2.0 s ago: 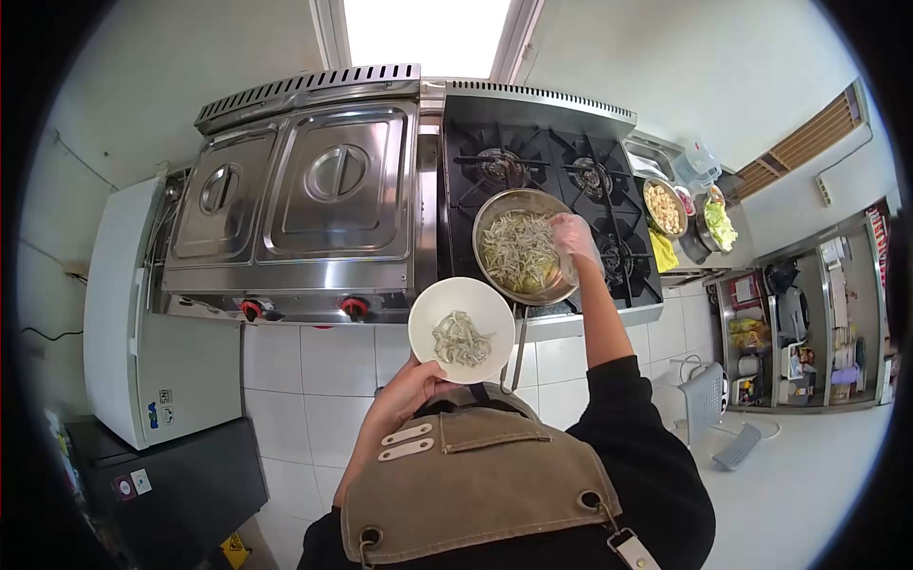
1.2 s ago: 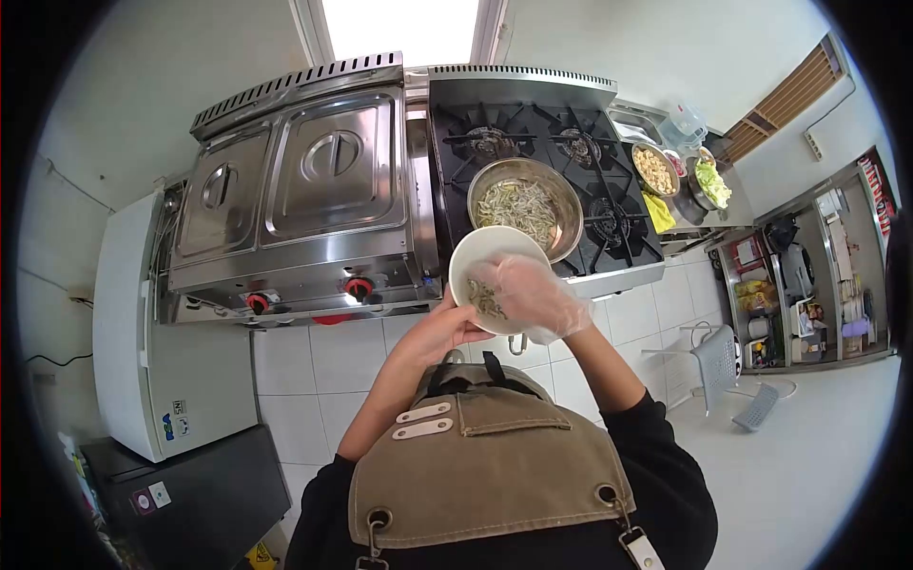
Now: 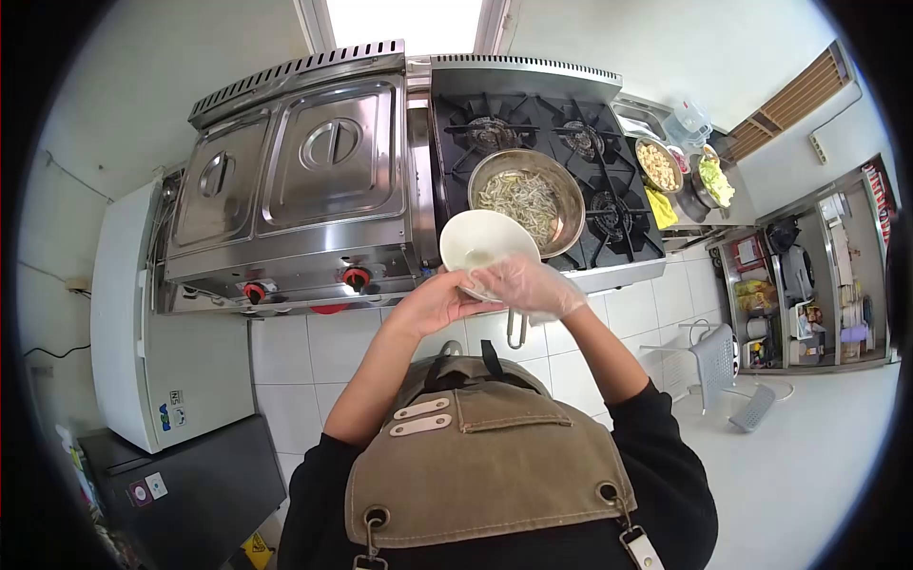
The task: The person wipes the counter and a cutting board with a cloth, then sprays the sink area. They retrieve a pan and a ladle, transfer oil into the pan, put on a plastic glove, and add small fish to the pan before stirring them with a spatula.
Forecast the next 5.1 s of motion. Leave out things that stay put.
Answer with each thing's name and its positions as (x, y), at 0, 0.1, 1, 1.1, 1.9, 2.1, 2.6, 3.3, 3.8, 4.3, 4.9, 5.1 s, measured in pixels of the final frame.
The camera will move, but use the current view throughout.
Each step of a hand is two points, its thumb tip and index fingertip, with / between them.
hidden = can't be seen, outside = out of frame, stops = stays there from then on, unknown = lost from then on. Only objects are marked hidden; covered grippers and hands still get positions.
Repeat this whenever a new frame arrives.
white bowl: (488, 254) (483, 250) (421, 299) (420, 301) (306, 365) (241, 449) (208, 532) (233, 514) (227, 496) (226, 510) outside outside
bunch of small fish: (485, 285) (509, 239) (514, 211) (514, 211) (514, 211) (514, 211) (514, 211) (514, 211) (514, 211) (514, 211) hidden hidden
left hand: (473, 282)/(492, 273) (471, 278)/(489, 268) (406, 334)/(422, 321) (406, 337)/(422, 323) (307, 409)/(320, 383) (260, 484)/(263, 458) (227, 551)/(219, 531) (249, 537)/(243, 519) (242, 521)/(239, 499) (242, 531)/(240, 510) outside outside
right hand: (486, 278)/(492, 289) (504, 241)/(494, 233) (560, 183)/(551, 179) (555, 191)/(546, 184) (291, 323)/(279, 312) (198, 407)/(190, 403) (281, 371)/(280, 374) (499, 300)/(504, 302) (502, 307)/(506, 308) (474, 335)/(479, 331) (234, 471)/(238, 472) (218, 486)/(222, 486)

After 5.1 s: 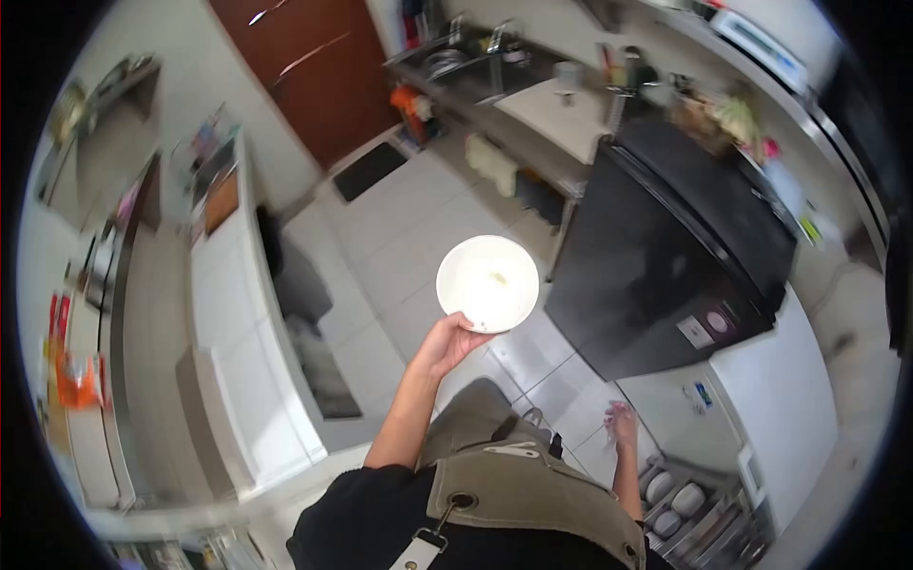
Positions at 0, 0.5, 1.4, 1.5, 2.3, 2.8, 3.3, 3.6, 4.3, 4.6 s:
white bowl: (486, 284) (400, 213) (422, 63) (426, 60) (455, 72) (455, 70) (462, 84) (458, 73) stops
left hand: (472, 322)/(488, 306) (398, 230)/(408, 224) (410, 59)/(421, 70) (415, 56)/(424, 66) (447, 65)/(450, 76) (442, 62)/(440, 74) (453, 80)/(455, 77) (453, 67)/(453, 70) (437, 47)/(436, 44) (445, 51)/(443, 51)
right hand: (614, 406)/(610, 404) (518, 221)/(516, 226) (457, 47)/(456, 51) (459, 47)/(459, 52) (454, 45)/(454, 51) (455, 46)/(453, 49) (463, 55)/(460, 56) (464, 53)/(463, 55) (455, 51)/(456, 52) (440, 52)/(441, 54)

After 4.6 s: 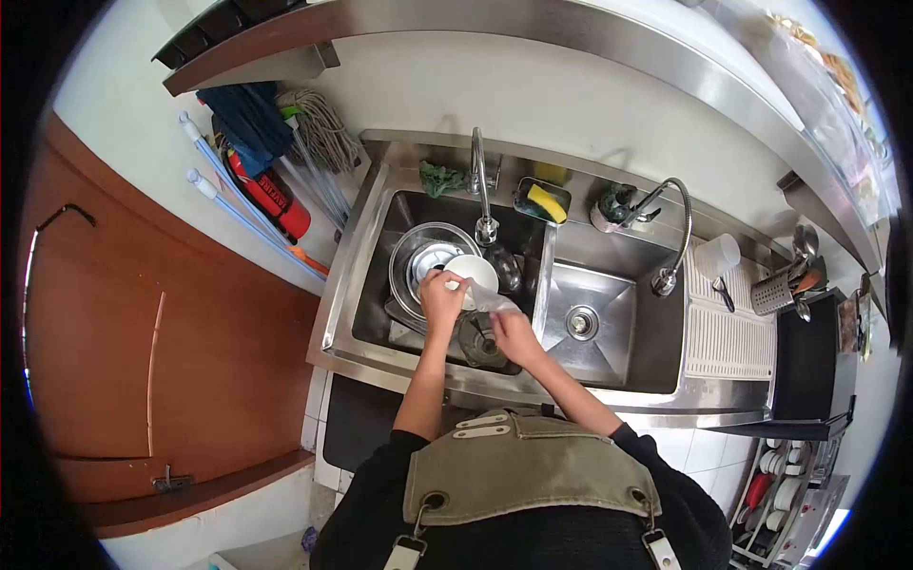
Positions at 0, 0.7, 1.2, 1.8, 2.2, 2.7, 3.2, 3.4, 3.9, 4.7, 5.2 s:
clear plastic glove: (485, 298) (475, 307) (396, 473) outside hidden hidden hidden hidden hidden hidden hidden
left hand: (468, 282)/(460, 282) (425, 326)/(428, 325) (407, 487)/(397, 468) outside outside (588, 562)/(582, 563) (570, 501)/(576, 495) (588, 526)/(586, 516) (727, 532)/(726, 530) (801, 361)/(799, 354) (832, 257)/(830, 248)
right hand: (494, 317)/(495, 320) (522, 289)/(519, 286) (446, 495)/(443, 497) outside outside outside outside outside outside/(698, 569) (746, 504)/(747, 498) (762, 447)/(761, 441)

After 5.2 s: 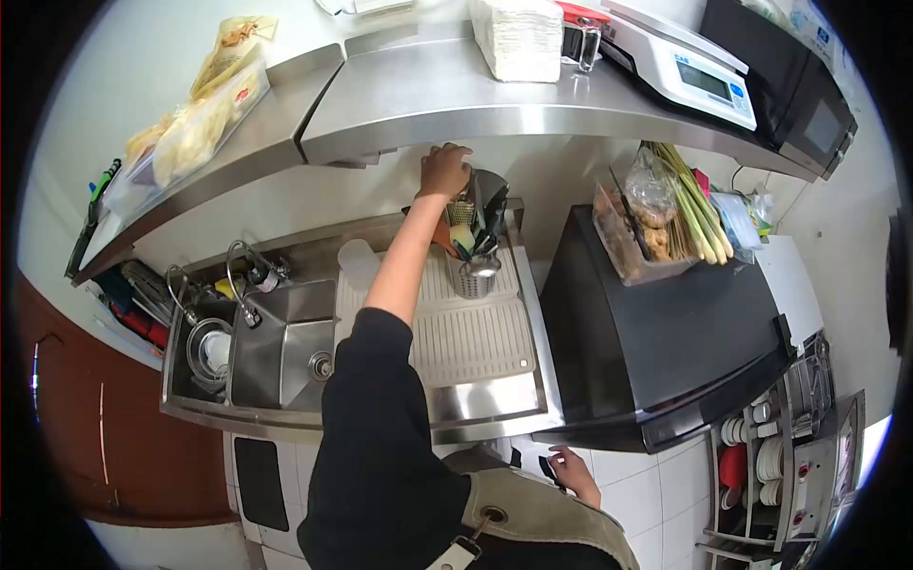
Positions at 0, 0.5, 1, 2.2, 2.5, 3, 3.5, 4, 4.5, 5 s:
slotted metal spatula: (486, 207) (486, 207) (486, 228) (551, 168) (566, 358) (618, 478) (703, 566) (774, 567) hidden hidden
steel ladle: (449, 174) hidden hidden (423, 184) (423, 184) (423, 184) hidden hidden hidden hidden
left hand: (471, 163)/(470, 154) (460, 182)/(455, 177) (450, 185)/(448, 174) (440, 227)/(433, 201) (527, 332)/(543, 291) (613, 513)/(618, 510) outside outside unknown
right hand: (550, 459)/(553, 449) (527, 321)/(524, 311) (502, 170)/(503, 164) (587, 168)/(588, 164) (616, 418)/(626, 413) unknown

